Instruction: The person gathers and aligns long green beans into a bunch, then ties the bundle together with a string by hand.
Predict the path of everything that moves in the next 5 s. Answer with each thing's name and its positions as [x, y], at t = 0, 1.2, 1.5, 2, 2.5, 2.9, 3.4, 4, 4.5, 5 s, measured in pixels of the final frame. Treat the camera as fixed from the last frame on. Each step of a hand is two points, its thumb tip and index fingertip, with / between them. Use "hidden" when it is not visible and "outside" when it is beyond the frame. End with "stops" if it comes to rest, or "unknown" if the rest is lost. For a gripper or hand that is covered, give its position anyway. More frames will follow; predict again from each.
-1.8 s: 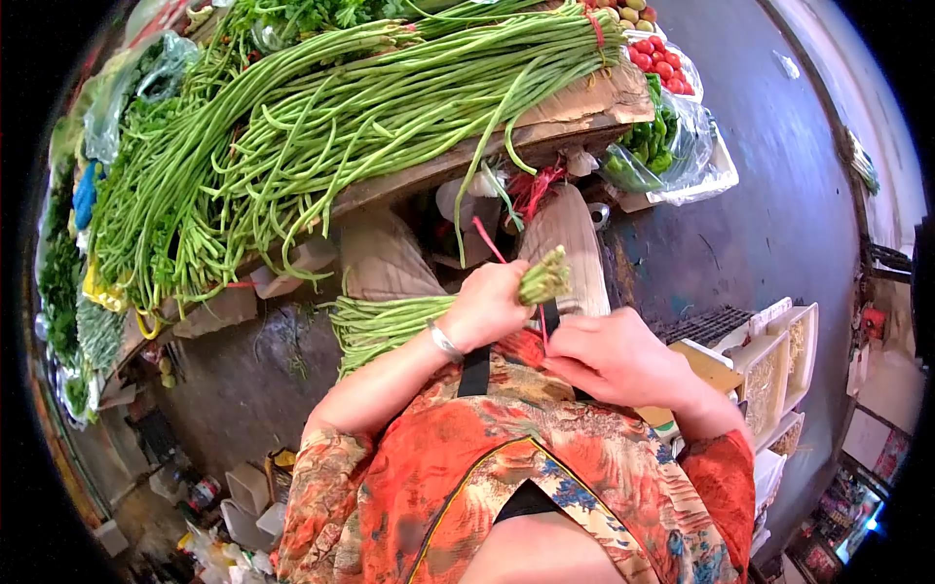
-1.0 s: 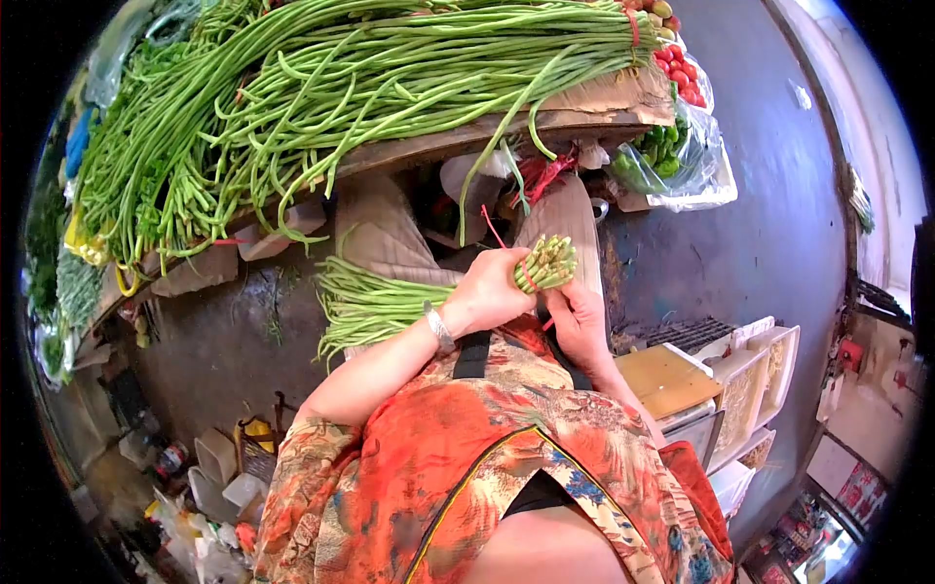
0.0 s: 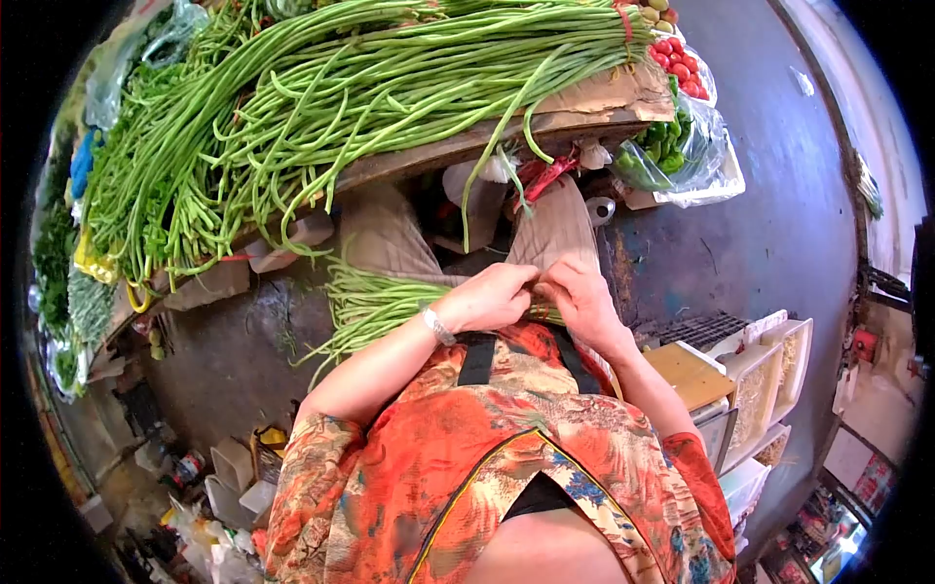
bunch of long green beans: [424, 298] [440, 301] [442, 304] [442, 305] [449, 307] [445, 305] [449, 309] [456, 306] [439, 301] [442, 296]
left hand: [533, 297]/[532, 286] [551, 306]/[539, 311] [543, 304]/[531, 297] [539, 300]/[531, 292] [536, 306]/[534, 299] [538, 301]/[530, 298] [537, 302]/[531, 295] [535, 311]/[534, 299] [543, 300]/[544, 302] [543, 289]/[541, 294]
right hand: [547, 288]/[550, 283] [547, 293]/[546, 292] [543, 293]/[546, 290] [546, 287]/[546, 286] [541, 289]/[541, 282] [547, 299]/[543, 293] [548, 300]/[544, 291] [549, 299]/[544, 284] [554, 309]/[556, 295] [559, 299]/[562, 292]

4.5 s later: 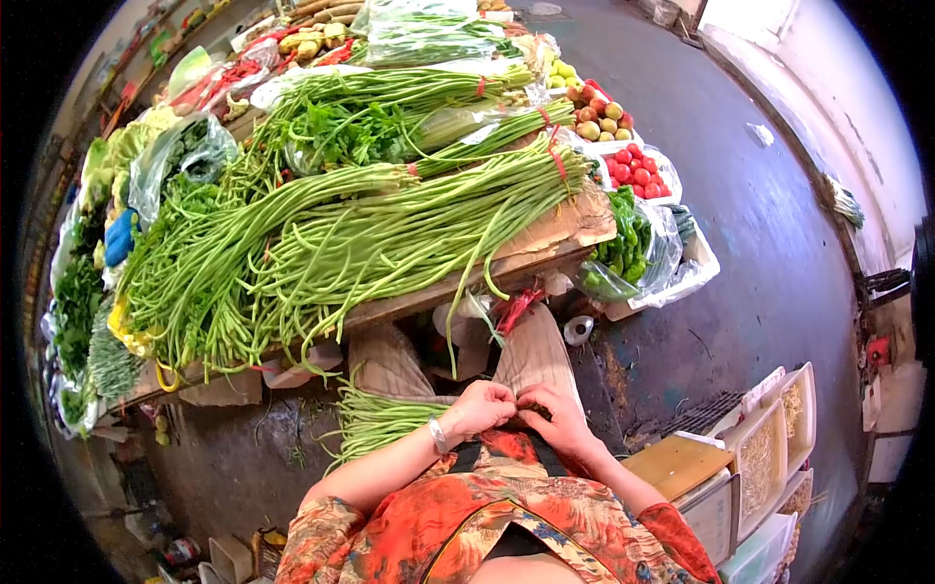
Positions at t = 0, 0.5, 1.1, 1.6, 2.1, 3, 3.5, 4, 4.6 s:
bunch of long green beans: [428, 415] [430, 410] [437, 413] [434, 401] [452, 399] stops
left hand: [515, 409]/[517, 412] [514, 401]/[513, 405] [510, 408]/[511, 404] [524, 378]/[521, 375] [538, 377]/[534, 377] [539, 382]/[538, 380] [539, 376]/[534, 374] [546, 373]/[540, 374] [543, 380]/[540, 374]
right hand: [524, 415]/[525, 405] [528, 407]/[530, 401] [525, 399]/[528, 393] [546, 371]/[548, 365] [555, 376]/[555, 363] [549, 368]/[552, 366] [552, 369]/[551, 369] [553, 375]/[554, 373] [552, 379]/[554, 376]

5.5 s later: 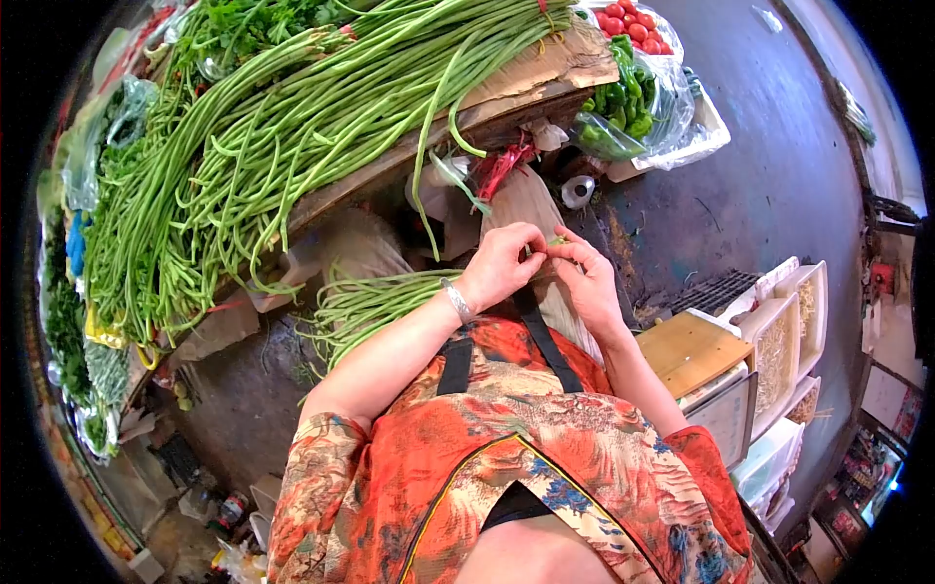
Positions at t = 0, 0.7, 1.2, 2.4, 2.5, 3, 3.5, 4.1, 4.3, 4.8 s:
left hand: [542, 255]/[540, 247] [539, 255]/[537, 250] [540, 256]/[536, 252] [537, 252]/[539, 241] [540, 250]/[547, 237] [538, 251]/[544, 239] [533, 249]/[535, 240] [533, 250]/[535, 243] [531, 255]/[534, 248] [534, 272]/[531, 248]
right hand: [557, 265]/[548, 250] [553, 258]/[553, 248] [549, 264]/[554, 258] [553, 246]/[546, 235] stops

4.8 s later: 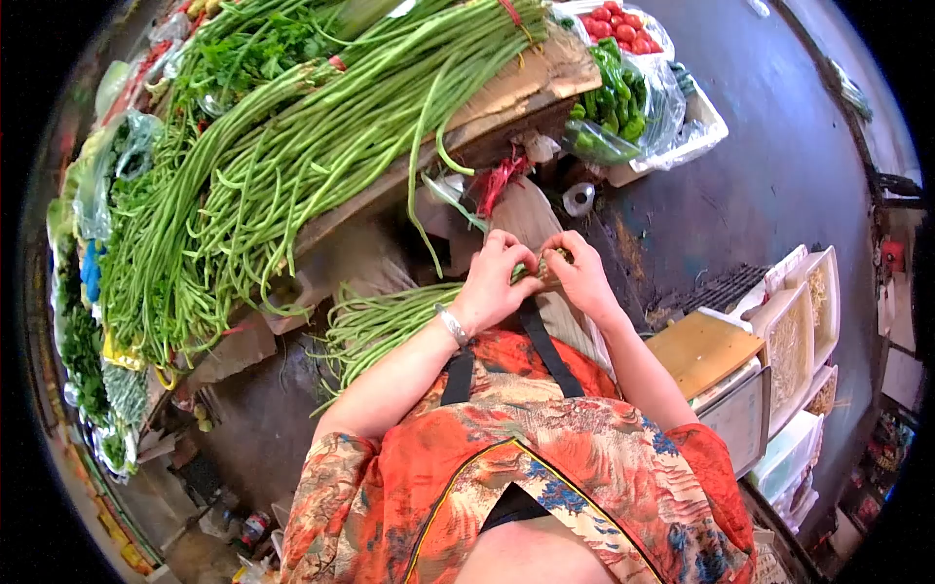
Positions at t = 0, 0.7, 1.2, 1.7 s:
bunch of long green beans: [432, 299] [357, 321] [186, 454] [346, 357]
red tying string: [539, 267] [379, 284] [170, 440] hidden
left hand: [532, 282]/[527, 259] [396, 326]/[355, 285] [286, 493]/[256, 378] [369, 462]/[408, 395]
right hand: [548, 257]/[548, 252] [409, 337]/[396, 226] [136, 531]/[122, 498] unknown

